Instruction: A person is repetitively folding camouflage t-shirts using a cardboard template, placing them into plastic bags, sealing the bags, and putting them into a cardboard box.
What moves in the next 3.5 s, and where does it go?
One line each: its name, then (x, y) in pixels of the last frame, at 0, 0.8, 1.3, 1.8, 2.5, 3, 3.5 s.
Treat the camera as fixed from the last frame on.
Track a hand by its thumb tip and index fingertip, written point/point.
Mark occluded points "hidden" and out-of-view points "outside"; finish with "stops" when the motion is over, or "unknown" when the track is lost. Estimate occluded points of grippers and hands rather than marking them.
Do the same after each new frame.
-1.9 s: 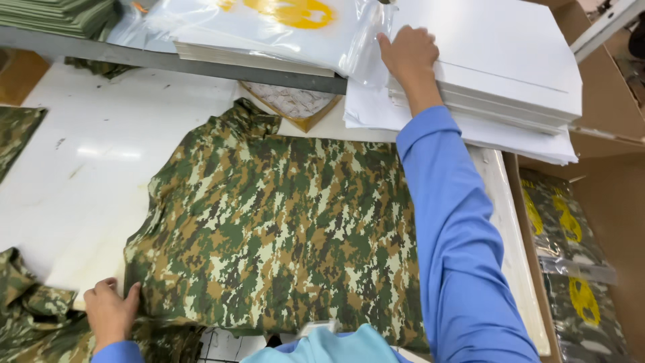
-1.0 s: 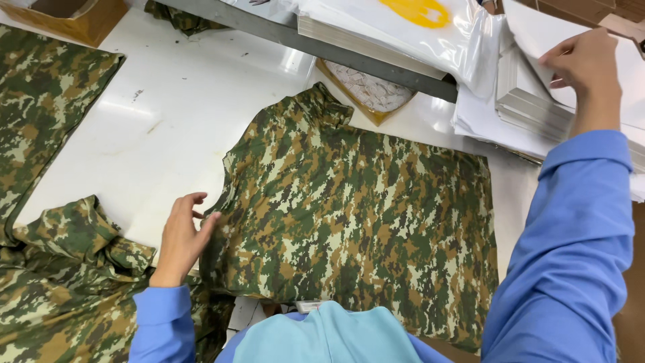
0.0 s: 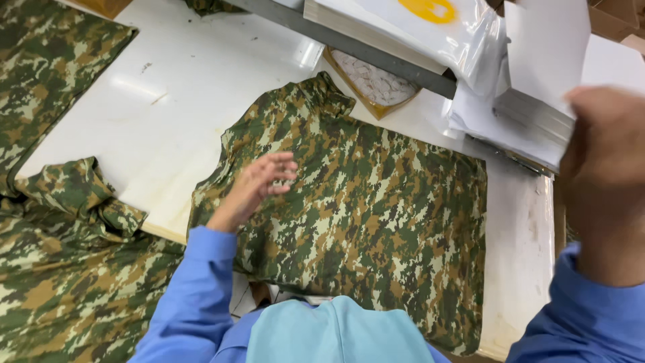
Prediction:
camouflage t-shirt: (343, 207) (343, 207) (343, 207) (343, 207) (343, 207) (304, 163) (381, 209)
white cardboard sheet: (549, 50) (336, 211) (287, 193) (278, 191) (279, 192) (283, 190) (292, 176)
left hand: (263, 165)/(289, 160) (253, 194)/(269, 194) (203, 223)/(196, 212) (191, 219)/(184, 211) (189, 222)/(181, 212) (233, 273)/(220, 263) (263, 198)/(266, 203)
right hand: (546, 148)/(526, 132) (432, 221)/(429, 220) (359, 174)/(353, 163) (351, 171)/(344, 161) (352, 177)/(346, 165) (338, 206)/(324, 192) (340, 226)/(320, 212)

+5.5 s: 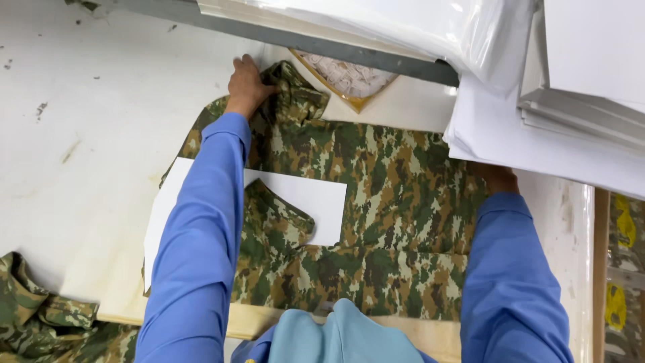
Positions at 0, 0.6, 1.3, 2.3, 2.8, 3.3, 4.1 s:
camouflage t-shirt: (358, 212) (335, 236) (328, 227) (347, 241) (330, 227) (337, 231) (335, 230)
left hand: (281, 94)/(249, 71) (213, 314)/(225, 284) (323, 283)/(334, 269) (183, 276)/(177, 261) (165, 217)/(163, 211) (165, 175)/(158, 161) (181, 241)/(185, 241)
right hand: (498, 132)/(486, 117) (502, 266)/(501, 259) (499, 285)/(496, 262) (225, 272)/(230, 264) (187, 264)/(193, 262) (188, 262)/(188, 256) (185, 266)/(175, 259)

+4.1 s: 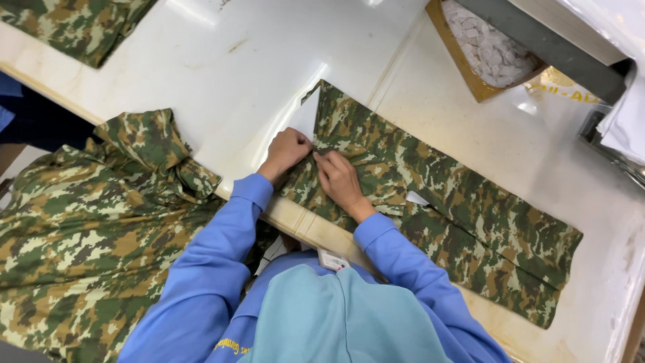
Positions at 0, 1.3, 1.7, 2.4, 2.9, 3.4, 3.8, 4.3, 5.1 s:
camouflage t-shirt: (428, 197) (443, 186) (437, 189) (439, 191) (422, 188) (435, 187) (438, 197) (449, 207) (453, 214)
small clear plastic clip: hidden hidden (400, 108) (314, 147) (312, 151) (311, 147) (309, 143) (302, 145) (302, 145)
left hand: (312, 152)/(311, 155) (321, 148)/(315, 154) (319, 149)/(316, 150) (316, 163)/(312, 158) (313, 161)/(311, 159) (315, 161)/(314, 154) (324, 154)/(324, 131) (454, 222)/(456, 219) (576, 280)/(591, 261)
right hand: (321, 170)/(316, 161) (491, 63)/(493, 62) (416, 110)/(408, 107) (321, 142)/(317, 145) (317, 145)/(318, 151) (316, 149)/(313, 152) (373, 169)/(354, 152) (440, 247)/(454, 228) (570, 281)/(585, 292)

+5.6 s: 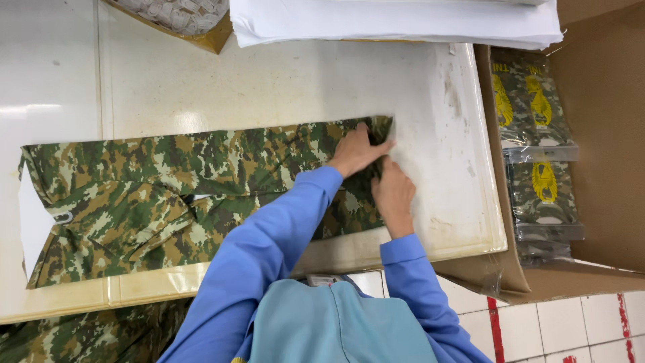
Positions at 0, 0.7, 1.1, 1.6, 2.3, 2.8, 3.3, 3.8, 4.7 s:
camouflage t-shirt: (212, 197) (197, 198) (184, 214) (92, 242) (193, 210) (200, 213) (195, 202) (194, 198) (77, 119)
white cardboard sheet: (33, 220) (33, 220) (33, 220) (33, 220) (146, 126) (169, 131) (166, 122) (158, 121) (24, 218)
left hand: (392, 148)/(368, 138) (374, 204)/(378, 191) (317, 217)/(315, 208) (3, 307)/outside (97, 170)/(96, 154) (109, 186)/(120, 162) (117, 155)/(120, 142) (107, 151)/(113, 142) outside
right hand: (376, 184)/(385, 170) (401, 168)/(381, 159) (345, 151)/(327, 144) outside/(1, 175) (200, 142)/(220, 143) (245, 153)/(241, 141) (231, 131)/(218, 120) (226, 126)/(225, 119) (242, 169)/(232, 136)

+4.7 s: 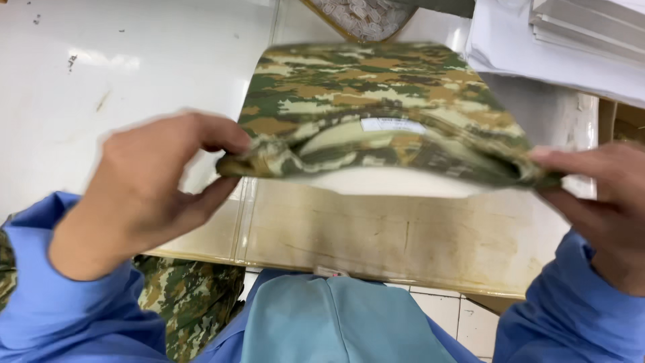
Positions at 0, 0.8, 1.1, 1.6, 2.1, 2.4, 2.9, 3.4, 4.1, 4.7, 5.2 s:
camouflage t-shirt: (378, 106) (334, 166) (333, 161) (334, 182) stops
white cardboard sheet: (388, 185) hidden hidden (327, 266) stops
clear plastic bag with yellow emblem: hidden hidden hidden outside outside outside outside (344, 155) (337, 164) (344, 160) outside
left hand: (242, 166)/(242, 151) (322, 264)/(328, 247) (326, 259)/(326, 254) (314, 240)/(317, 204) (337, 93)/(344, 55) outside (345, 104)/(337, 98) (307, 232)/(270, 205) (308, 190)/(310, 188) (311, 117)/(331, 82) unknown
right hand: (523, 184)/(546, 157) (357, 218)/(345, 199) (331, 205)/(323, 180) (344, 223)/(345, 189) outside outside (377, 113)/(384, 68) (296, 177)/(321, 196) (318, 197)/(344, 208) (377, 114)/(367, 117) outside

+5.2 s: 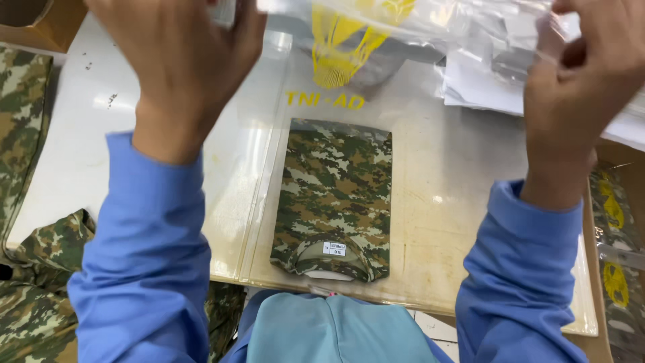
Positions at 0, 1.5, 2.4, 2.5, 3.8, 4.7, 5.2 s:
camouflage t-shirt: (335, 200) (335, 200) (335, 200) (335, 200) (335, 200) (315, 207) (314, 209)
clear plastic bag with yellow emblem: (353, 35) (339, 167) (368, 45) (384, 7) (380, 94) (350, 95) (345, 95)
right hand: (535, 25)/(537, 26) (323, 225)/(313, 188) outside/(519, 9) (545, 48)/(525, 47) (415, 148)/(420, 149) (289, 136)/(285, 127) (290, 125)/(288, 126)

